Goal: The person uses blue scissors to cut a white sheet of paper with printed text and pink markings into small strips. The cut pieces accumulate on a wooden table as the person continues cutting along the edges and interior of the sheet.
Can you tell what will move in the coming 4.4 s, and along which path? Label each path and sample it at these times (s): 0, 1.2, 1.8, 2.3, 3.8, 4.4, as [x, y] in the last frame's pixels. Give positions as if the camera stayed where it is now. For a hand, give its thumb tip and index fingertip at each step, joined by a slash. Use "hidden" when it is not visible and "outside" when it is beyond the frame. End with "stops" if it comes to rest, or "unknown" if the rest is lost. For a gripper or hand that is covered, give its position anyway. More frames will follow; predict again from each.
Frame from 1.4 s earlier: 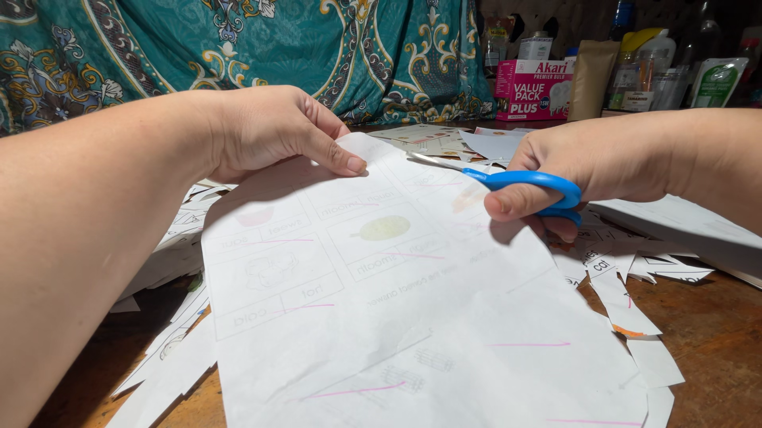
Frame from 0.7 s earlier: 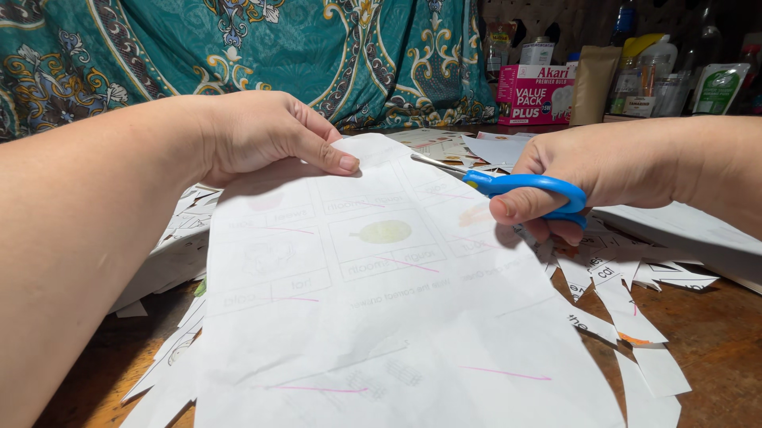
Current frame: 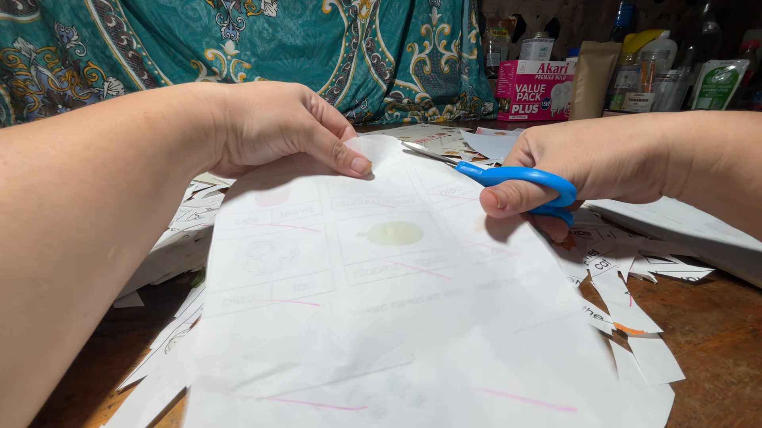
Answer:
blue-handled scissors: [498, 177] [493, 183] [511, 151] [525, 135] [520, 148] [525, 158]
white paper sheet with pink markings: [393, 291] [374, 303] [353, 238] [371, 223] [356, 232] [339, 254]
left hand: [374, 170]/[355, 176] [387, 178]/[374, 181] [329, 119]/[328, 139] [355, 121]/[336, 101] [344, 132]/[345, 120] [346, 146]/[351, 139]
right hand: [485, 207]/[521, 225] [484, 218]/[517, 233] [494, 156]/[519, 207] [511, 139]/[529, 188] [517, 147]/[543, 199] [520, 163]/[558, 211]

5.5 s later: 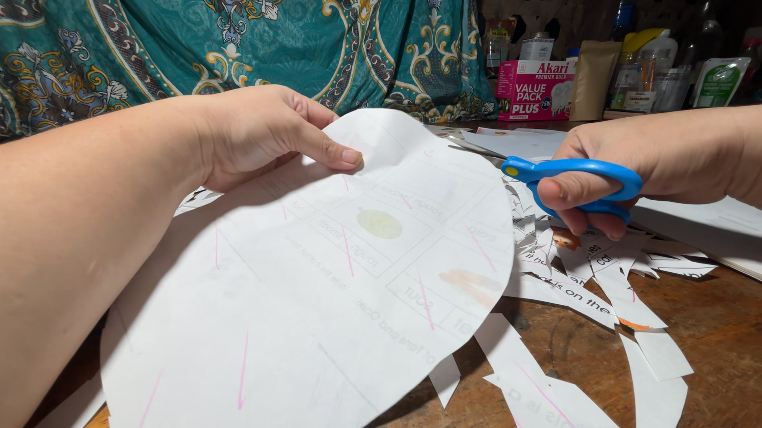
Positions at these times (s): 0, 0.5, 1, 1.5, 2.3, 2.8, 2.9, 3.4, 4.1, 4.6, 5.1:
blue-handled scissors: [533, 172] [526, 177] [518, 176] [519, 176] [523, 174] [518, 174] [515, 174] [515, 181] [517, 187] [520, 190] [525, 196]
white paper sheet with pink markings: [321, 273] [318, 277] [329, 281] [325, 284] [336, 281] [325, 283] [325, 282] [316, 292] [319, 291] [311, 293] [306, 292]
left hand: [356, 161]/[358, 158] [359, 163]/[363, 162] [366, 167]/[361, 170] [371, 176]/[364, 178] [379, 181]/[371, 186] [371, 178]/[357, 183] [373, 177]/[359, 187] [380, 183]/[365, 191] [385, 189]/[357, 194] [389, 193]/[369, 200] [390, 204]/[375, 204]
right hand: [551, 193]/[586, 220] [539, 196]/[573, 224] [523, 195]/[564, 224] [518, 198]/[560, 226] [523, 193]/[564, 224] [517, 196]/[559, 223] [513, 194]/[558, 224] [516, 204]/[554, 228] [525, 218]/[569, 237] [528, 226]/[563, 234] [539, 238]/[573, 242]

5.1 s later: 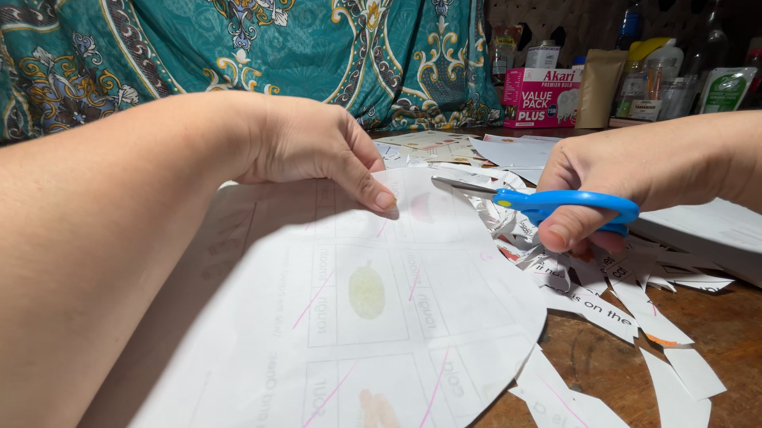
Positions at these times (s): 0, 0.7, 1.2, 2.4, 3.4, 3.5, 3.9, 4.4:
blue-handled scissors: [530, 203] [561, 164] [561, 178] [550, 182] [536, 181] [536, 183] [530, 188] [519, 190]
white paper sheet with pink markings: [310, 297] [363, 215] [369, 219] [363, 234] [378, 247] [378, 247] [385, 260] [388, 272]
left hand: [395, 211]/[380, 210] [334, 156]/[326, 158] [324, 167]/[330, 168] [323, 170]/[324, 169] [340, 171]/[339, 173] [340, 171]/[339, 173] [347, 177]/[340, 178] [353, 183]/[353, 182]
right hand: [545, 246]/[579, 250] [566, 166]/[598, 211] [569, 189]/[601, 218] [566, 205]/[599, 227] [548, 213]/[588, 230] [546, 215]/[586, 230] [540, 223]/[568, 240] [523, 227]/[548, 239]

